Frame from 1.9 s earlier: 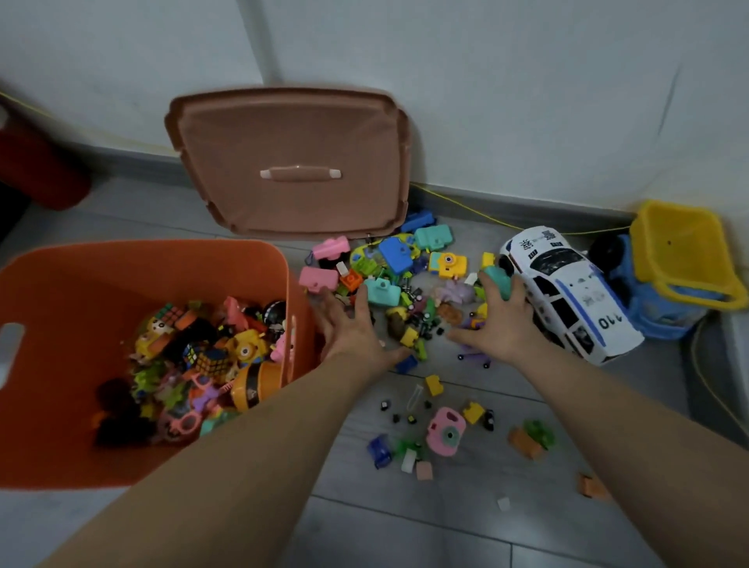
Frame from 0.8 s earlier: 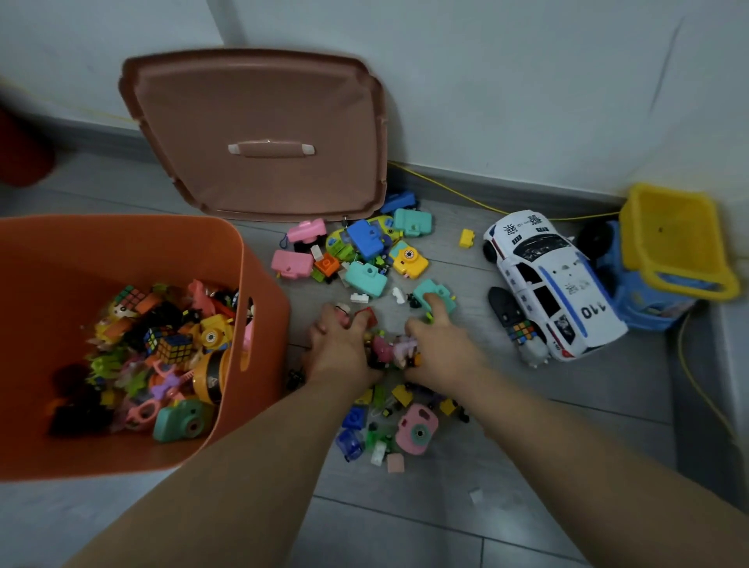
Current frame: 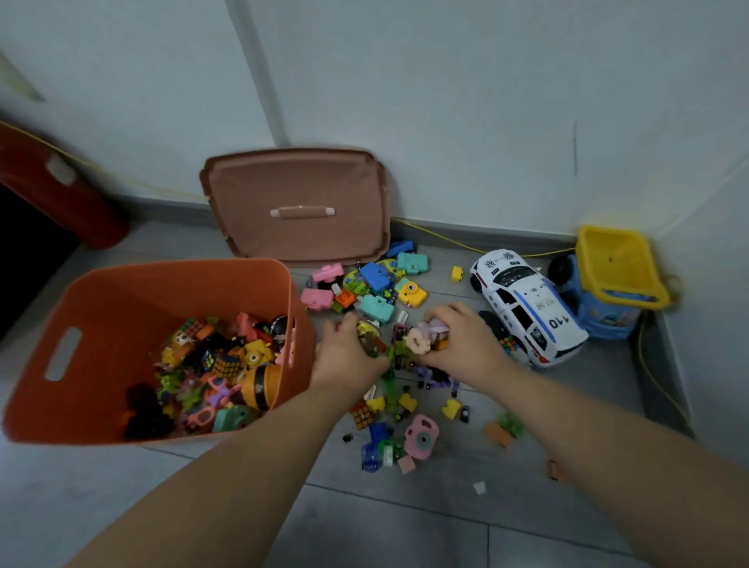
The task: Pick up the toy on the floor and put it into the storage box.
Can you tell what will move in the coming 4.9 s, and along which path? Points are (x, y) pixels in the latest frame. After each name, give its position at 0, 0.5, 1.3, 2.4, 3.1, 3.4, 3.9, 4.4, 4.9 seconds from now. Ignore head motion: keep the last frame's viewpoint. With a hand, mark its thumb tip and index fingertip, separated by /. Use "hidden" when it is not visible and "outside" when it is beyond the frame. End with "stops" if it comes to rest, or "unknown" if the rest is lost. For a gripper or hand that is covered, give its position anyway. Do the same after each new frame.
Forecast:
handful of yellow and dark small toys: (369, 338) (320, 280) (82, 289) hidden hidden hidden hidden hidden hidden
handful of lilac and peach small toys: (426, 336) (431, 292) (132, 289) hidden hidden hidden hidden hidden hidden
pink toy camera with handle: (421, 437) (421, 437) (421, 437) (421, 437) (421, 437) (421, 437) (421, 437) (419, 421) (414, 428)
left hand: (387, 357)/(364, 317) (346, 310)/(329, 263) (94, 312)/(99, 276) (259, 286)/(268, 253) (394, 418)/(374, 364) (410, 462)/(368, 382) (415, 448)/(388, 390) (411, 429)/(400, 368) (404, 415)/(409, 368)
right hand: (418, 360)/(426, 327) (410, 320)/(427, 283) (123, 313)/(125, 279) (327, 307)/(326, 254) (435, 429)/(444, 368) (492, 471)/(508, 397) (444, 468)/(451, 391) (413, 435)/(403, 382) (419, 432)/(416, 398)

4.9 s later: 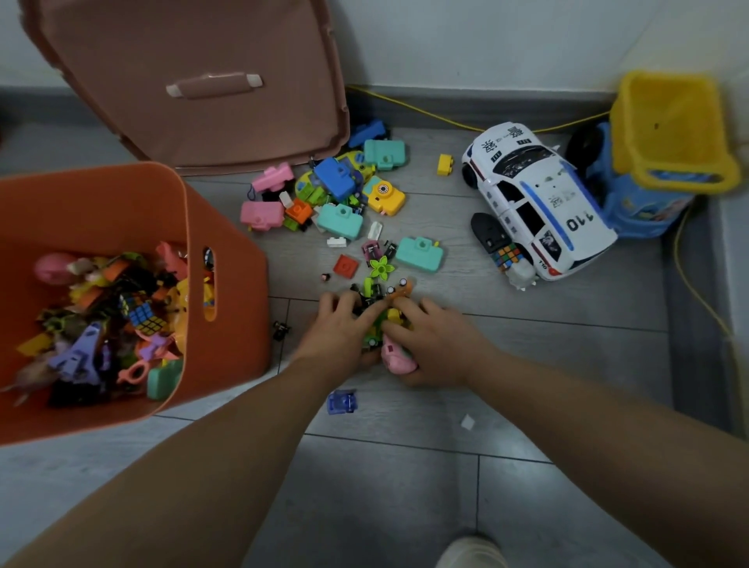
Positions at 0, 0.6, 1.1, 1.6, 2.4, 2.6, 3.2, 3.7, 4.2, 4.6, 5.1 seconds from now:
pink toy camera with handle: (397, 355) (411, 328) (408, 268) (229, 190) (171, 253) (160, 265) stops
handful of green toy pieces: (371, 328) (359, 313) (292, 248) outside hidden hidden hidden hidden hidden hidden hidden
teal toy camera: (419, 254) (419, 254) (419, 254) (419, 254) (419, 254) (419, 254) (419, 254) (419, 254) (419, 254) (425, 249) (422, 276)
handful of red and pink toy pieces: hidden hidden hidden hidden hidden hidden hidden hidden (341, 326) (344, 318) (345, 300)
left hand: (381, 348)/(385, 294) (365, 322)/(362, 294) (304, 272)/(304, 229) outside (24, 236)/(25, 166) (102, 245)/(119, 178) (360, 343)/(359, 272) (352, 429)/(356, 360) (353, 377)/(341, 325) (379, 359)/(354, 286) (372, 342)/(353, 289)
right hand: (398, 369)/(394, 330) (402, 355)/(411, 326) (370, 304)/(382, 277) (33, 210)/(38, 154) (93, 193)/(94, 139) (227, 208)/(225, 143) (430, 332)/(433, 251) (473, 435)/(440, 370) (386, 368)/(382, 319) (377, 351)/(364, 265) (357, 331)/(365, 278)

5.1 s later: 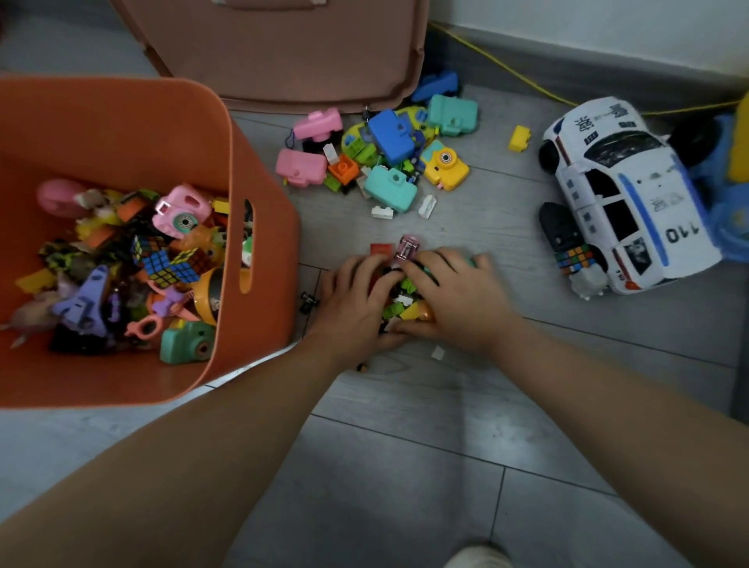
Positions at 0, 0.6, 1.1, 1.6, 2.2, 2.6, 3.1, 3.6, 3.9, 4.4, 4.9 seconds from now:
teal toy camera: (470, 265) (437, 303) (429, 307) (478, 274) (302, 135) (163, 131) (235, 259) (235, 259) hidden hidden hidden
handful of red and pink toy pieces: (384, 281) (388, 301) (364, 292) (383, 274) outside outside hidden hidden hidden hidden hidden
left hand: (408, 332)/(394, 269) (404, 327)/(397, 284) (376, 310)/(370, 291) (409, 300)/(406, 271) outside outside outside/(8, 46) (260, 180)/(292, 96) (378, 208)/(384, 139) (369, 198)/(349, 120) (374, 217)/(348, 121)
right hand: (396, 319)/(410, 259) (422, 336)/(425, 300) (427, 330)/(422, 301) (469, 318)/(468, 280) (132, 186)/(109, 71) outside (58, 169)/(36, 42) (401, 235)/(412, 146) (414, 228)/(438, 146) (395, 222)/(434, 121) (374, 207)/(397, 106)

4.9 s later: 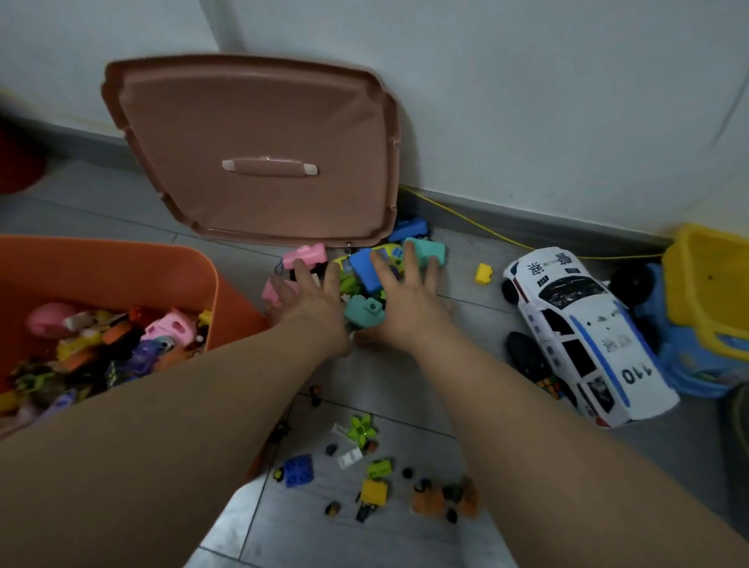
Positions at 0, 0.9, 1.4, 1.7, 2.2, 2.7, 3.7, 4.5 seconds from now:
bunch of blue and teal toy cameras: (366, 290) (395, 339) (418, 395) (444, 393) (390, 306) (196, 232) (144, 372) (144, 372)
handful of toys with orange block: hidden (351, 362) (359, 405) (349, 413) (324, 367) outside hidden hidden
pink toy camera: (304, 256) (326, 311) (340, 342) (331, 340) stops
left hand: (351, 343)/(331, 258) (377, 363)/(356, 308) (372, 414)/(358, 372) (348, 414)/(343, 394) (346, 368)/(328, 369) (51, 369)/(14, 341) (259, 282)/(239, 205) (422, 410)/(357, 322)
right hand: (351, 335)/(374, 248) (384, 371)/(395, 321) (417, 440)/(414, 380) (446, 437)/(452, 386) (364, 367)/(390, 306) outside/(67, 234) (322, 275)/(353, 197) (374, 308)/(408, 261)

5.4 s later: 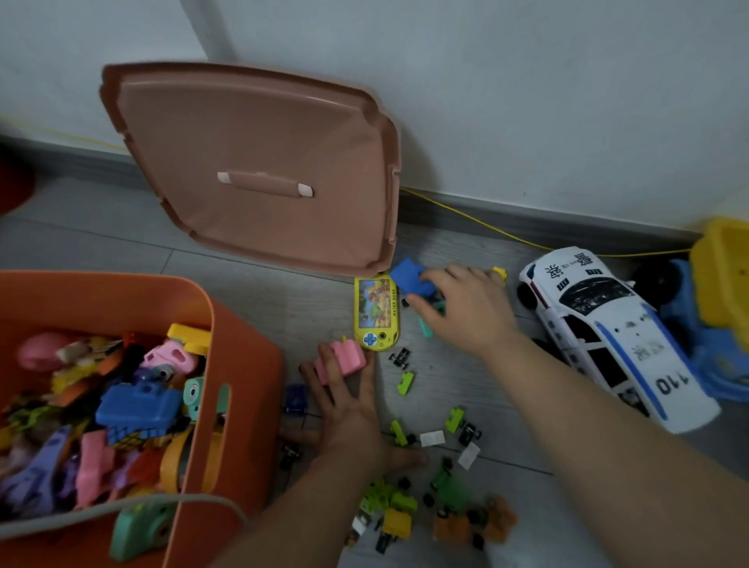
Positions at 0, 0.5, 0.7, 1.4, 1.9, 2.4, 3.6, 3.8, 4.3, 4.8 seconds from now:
pink toy camera: (341, 360) (363, 368) (377, 392) (376, 443) (373, 447) (369, 435) (366, 370) (288, 322) (44, 311) (68, 365)
blue toy camera: (411, 279) (402, 283) (402, 332) (426, 382) (418, 436) (419, 446) (410, 336) (360, 293) (127, 307) (161, 378)
yellow handheld water game: (376, 310) (376, 310) (376, 310) (397, 391) (394, 397) stops
teal and yellow toy camera: (431, 316) (454, 360) hidden hidden hidden hidden hidden hidden hidden hidden
left hand: (432, 459)/(372, 346) (429, 458)/(379, 372) (427, 435)/(375, 374) (403, 439)/(347, 362) (420, 565)/(382, 428) (409, 502)/(383, 428) (337, 474)/(349, 395) (224, 448)/(220, 348) outside (11, 475)/(25, 396)
right hand: (412, 295)/(424, 273) (392, 321)/(409, 263) (391, 351)/(396, 310) (424, 357)/(434, 313) (436, 522)/(415, 403) outside/(400, 449) (370, 444)/(390, 436) (292, 409)/(305, 402) outside outside

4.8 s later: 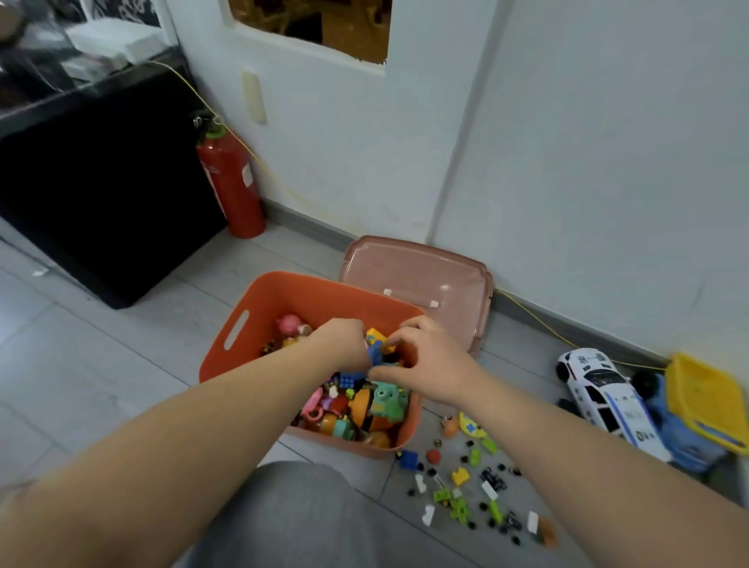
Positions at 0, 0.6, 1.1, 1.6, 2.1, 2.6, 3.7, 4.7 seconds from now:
pink toy camera: (335, 332) (318, 364) (318, 364) (318, 364) (318, 364) (318, 364) (318, 364) hidden
blue toy camera: (379, 351) (363, 353) (363, 353) (363, 353) (363, 353) (363, 353) (363, 353) hidden
handful of yellow and orange building blocks: hidden hidden hidden (459, 463) (458, 449) (457, 444) (490, 422) hidden
handful of green and black building blocks: (491, 492) (491, 492) (491, 492) (494, 494) (489, 463) (490, 461) (520, 436) hidden
left hand: (368, 363)/(359, 337) (510, 394)/(511, 361) (477, 470)/(460, 416) (483, 507)/(468, 446) (475, 486)/(473, 440) (467, 504)/(467, 435) (495, 433)/(486, 408) (383, 339)/(374, 319)
right hand: (369, 373)/(382, 342) (485, 439)/(505, 402) (504, 506)/(539, 467) (469, 522)/(502, 465) (477, 478)/(488, 444) (475, 503)/(480, 444) (520, 444)/(526, 440) (395, 337)/(398, 326)

